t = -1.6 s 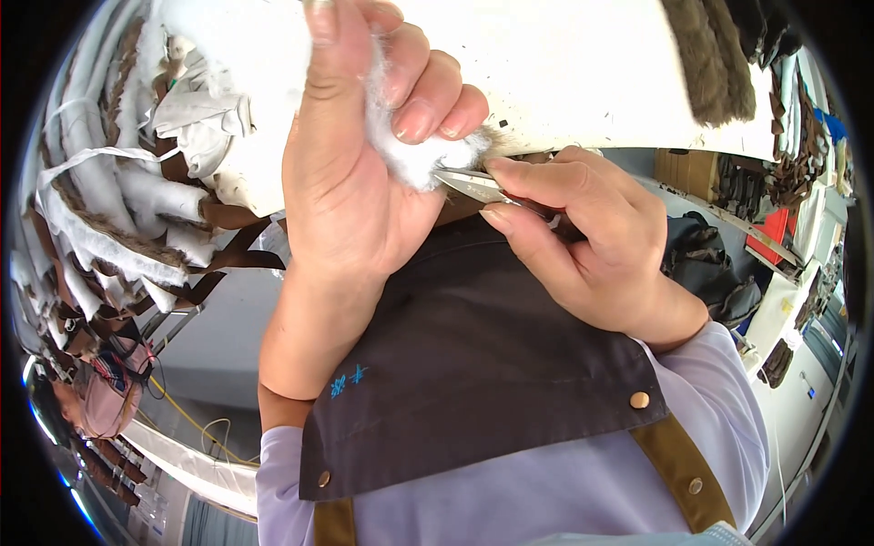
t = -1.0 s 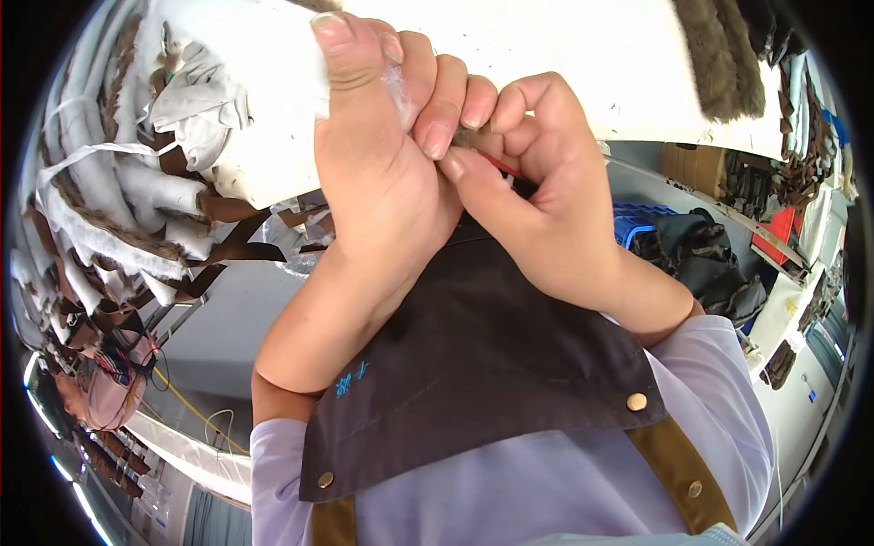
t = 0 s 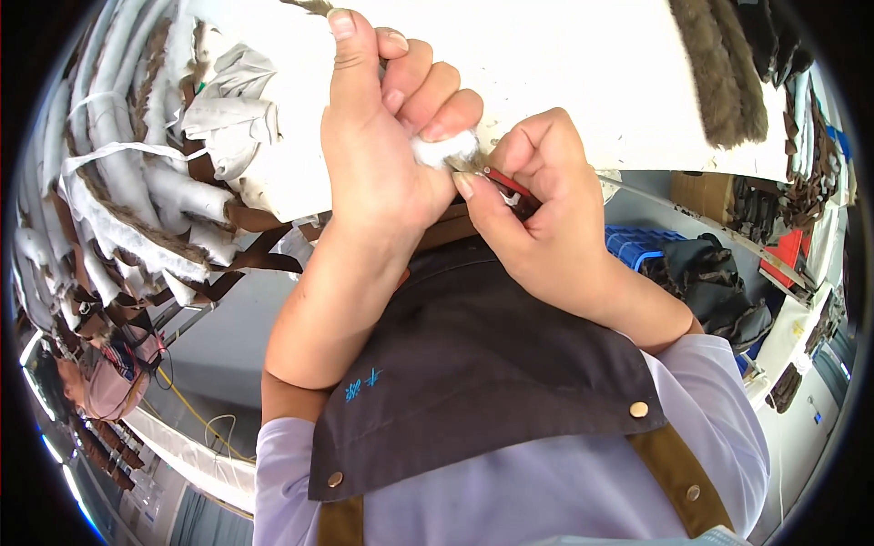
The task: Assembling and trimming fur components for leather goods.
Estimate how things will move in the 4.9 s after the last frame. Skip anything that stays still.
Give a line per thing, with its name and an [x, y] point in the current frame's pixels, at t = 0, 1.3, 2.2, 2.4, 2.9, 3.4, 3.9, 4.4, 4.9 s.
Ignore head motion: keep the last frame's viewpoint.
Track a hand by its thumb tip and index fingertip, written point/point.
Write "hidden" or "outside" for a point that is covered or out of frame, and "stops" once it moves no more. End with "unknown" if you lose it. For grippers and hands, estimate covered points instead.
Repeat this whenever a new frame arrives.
red-handled metal thread snips: [498, 184] [663, 75] stops
brown fur strip with white lining: [430, 141] [367, 0] [528, 69] [506, 64] [485, 68] [474, 91] [502, 120] [433, 118] [420, 50]
brown fabric ribbon: hidden hidden hidden hidden [315, 235] [371, 277] [440, 325] [396, 305] [341, 278]
left hand: [336, 14]/[397, 52] outside [250, 235]/[345, 238] [245, 269]/[325, 263] [303, 239]/[287, 220] [363, 243]/[365, 263] [434, 357]/[403, 368] [362, 375]/[392, 369] [312, 322]/[344, 347]
right hand: [464, 182]/[512, 159] [563, 68]/[553, 48] outside outside outside outside outside outside outside

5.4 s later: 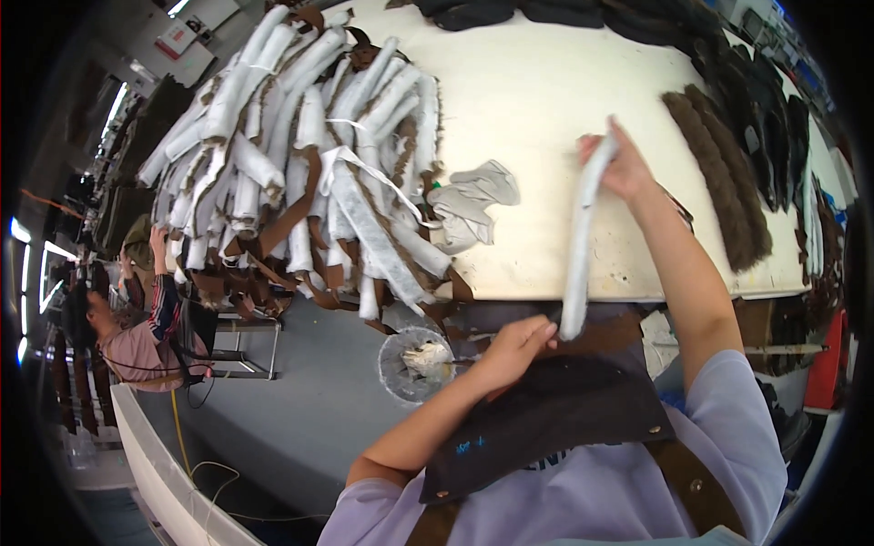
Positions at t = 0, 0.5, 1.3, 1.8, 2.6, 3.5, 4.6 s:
brown fur strip with white lining: [580, 235] [583, 218] [608, 194] [578, 186] [629, 324] [618, 317] [603, 275]
brown fabric ribbon: [556, 336] [551, 330] [579, 273] [497, 328] [525, 278] [535, 211] [534, 187]
left hand: [553, 326]/[547, 347] [549, 374]/[525, 389] [567, 312]/[547, 340] [439, 457]/[423, 476] [557, 285]/[551, 288] [545, 176]/[513, 188] [590, 199]/[568, 197]
right hand: [606, 119]/[597, 135] [596, 111]/[592, 124] [621, 126]/[614, 135] [586, 120]/[578, 122] [670, 272]/[624, 259] [661, 363]/[663, 393] [631, 361]/[641, 388]

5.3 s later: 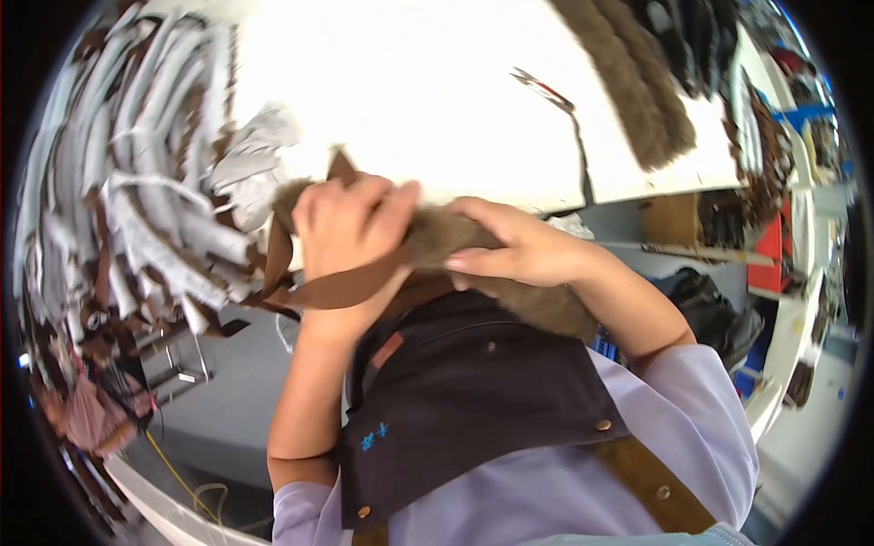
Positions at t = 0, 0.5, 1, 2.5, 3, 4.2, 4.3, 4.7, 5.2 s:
red-handled metal thread snips: [544, 90] [544, 90] [544, 90] [359, 305] [352, 327] [386, 240] [386, 240] [391, 232] [406, 222]
brown fur strip with white lining: [444, 239] [437, 199] [422, 231] [313, 267] [327, 275] [347, 281] [347, 280] [351, 275] [337, 287]
brown fabric ribbon: [335, 287] [341, 256] [330, 262] [289, 286] [292, 294] [307, 301] [307, 299] [320, 293] [317, 313]
left hand: [399, 231]/[405, 190] [268, 323]/[247, 300] [348, 245]/[362, 245] [262, 293]/[314, 305] [272, 300]/[320, 314] [274, 298]/[325, 263] [274, 295]/[320, 261] [333, 298]/[318, 289] [282, 312]/[335, 281]
right hand: [451, 264]/[445, 243] [503, 253]/[490, 214] [510, 273]/[490, 230] [333, 257]/[341, 354] [321, 280]/[356, 367] [343, 319]/[358, 265] [345, 316]/[360, 264] [344, 291]/[363, 254] [366, 252]/[376, 237]

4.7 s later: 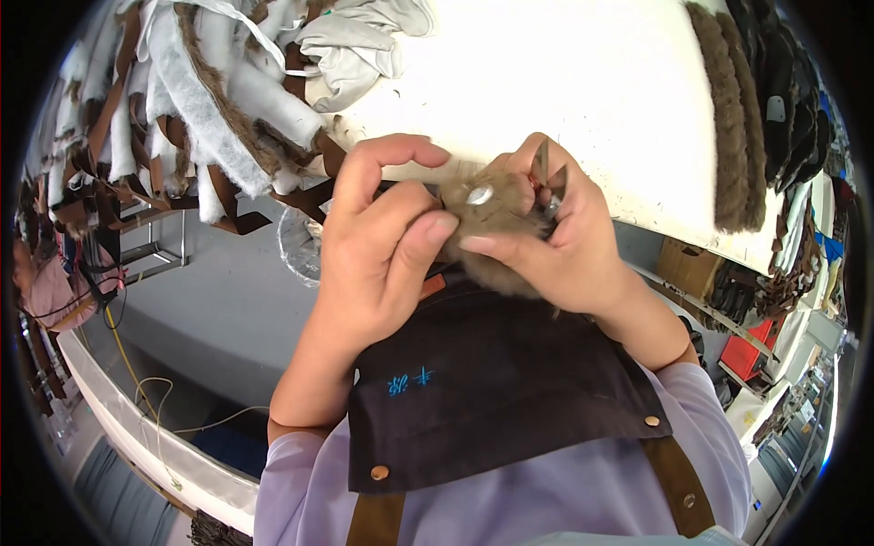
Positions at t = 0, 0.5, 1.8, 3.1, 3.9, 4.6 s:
red-handled metal thread snips: [546, 188] [582, 190] [466, 258] [531, 179] [466, 264] [544, 147]
brown fur strip with white lining: [492, 218] [493, 233] [459, 222] [450, 218] [441, 204] [435, 228]
brown fabric ribbon: [440, 225] [449, 256] [436, 264] [418, 253] [421, 262] [391, 259]
left hand: [463, 239]/[432, 218] [413, 240]/[471, 219] [413, 244]/[463, 229] [360, 201]/[450, 160] [361, 212]/[443, 198] [348, 211]/[420, 190]
right hand: [469, 233]/[518, 201] [544, 205]/[551, 191] [474, 235]/[479, 302] [517, 205]/[491, 210] [478, 224]/[468, 308] [520, 178]/[501, 229]

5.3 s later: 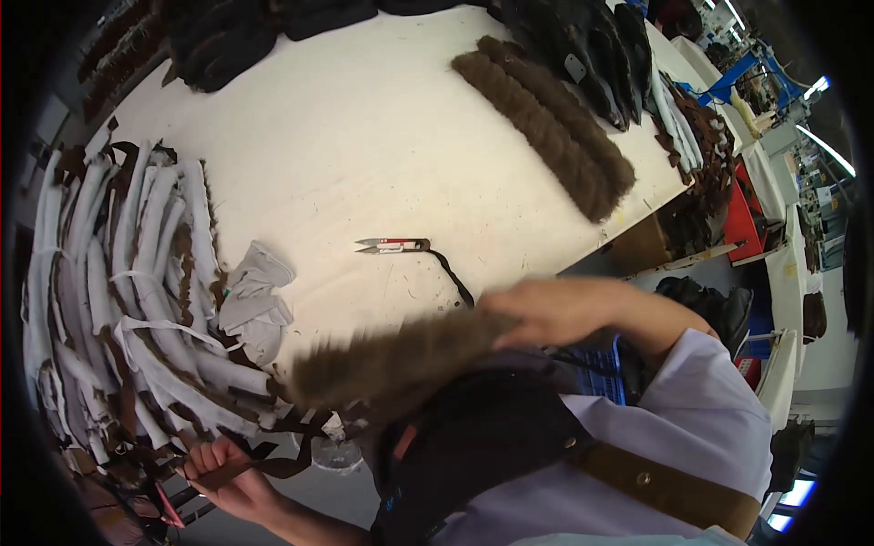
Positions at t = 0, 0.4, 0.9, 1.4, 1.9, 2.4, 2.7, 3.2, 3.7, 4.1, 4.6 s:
brown fur strip with white lining: [417, 352] [544, 132] stops
brown fabric ribbon: [266, 465] [318, 457] [455, 400] [444, 379] [452, 364] stops
brown fur strip with white lining: hidden hidden hidden hidden hidden hidden [182, 253] [426, 193] [477, 272] [459, 263] [447, 252]
left hand: [187, 464]/[204, 474] [261, 453]/[297, 461] [457, 400]/[447, 400] [368, 427]/[359, 428] outside [298, 347]/[281, 314] [218, 234]/[199, 236] [341, 302]/[334, 244] [387, 392]/[382, 356] [427, 390]/[426, 389] [434, 375]/[447, 387]
right hand: [500, 332]/[492, 304] [548, 113]/[546, 93] [462, 411]/[446, 395] [523, 306]/[526, 302] [455, 336]/[455, 332] [446, 269]/[445, 267] [437, 265]/[438, 264] [473, 244]/[441, 215] [545, 182]/[500, 178] [486, 123]/[494, 139] [465, 102]/[462, 121]

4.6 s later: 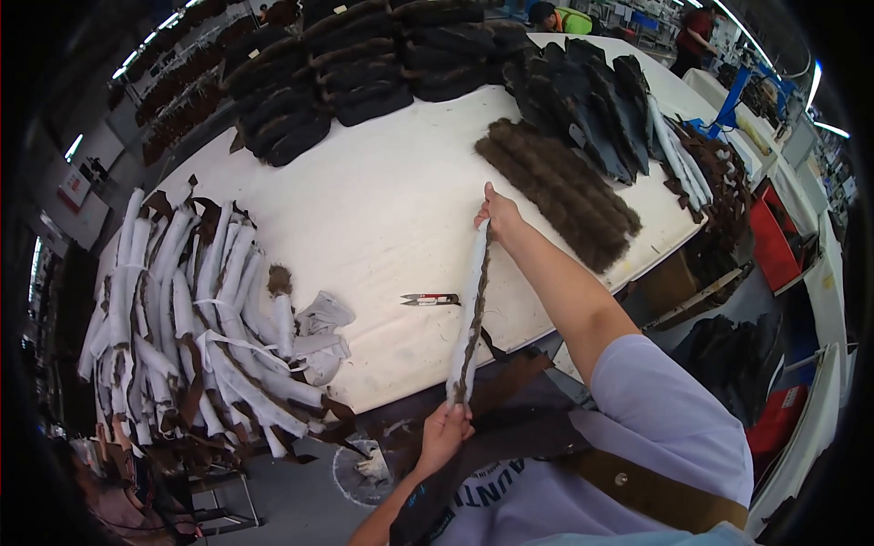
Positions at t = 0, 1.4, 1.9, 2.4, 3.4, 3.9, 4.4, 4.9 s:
brown fur strip with white lining: [472, 307] [472, 313] [457, 327] [489, 354] [563, 397] [565, 389] [659, 376] [630, 347]
left hand: [458, 403]/[469, 415] [454, 407]/[463, 413] [402, 405]/[386, 389] [475, 439]/[467, 446] [507, 444]/[495, 457] [537, 447]/[527, 461] [437, 449]/[444, 462] [474, 440]/[471, 461]
right hand: [486, 183]/[485, 199] [476, 189]/[478, 205] [513, 216]/[508, 233] [525, 217]/[513, 229] [618, 330]/[613, 338] [605, 332]/[605, 336] [740, 326]/[721, 328] [694, 280]/[686, 294]

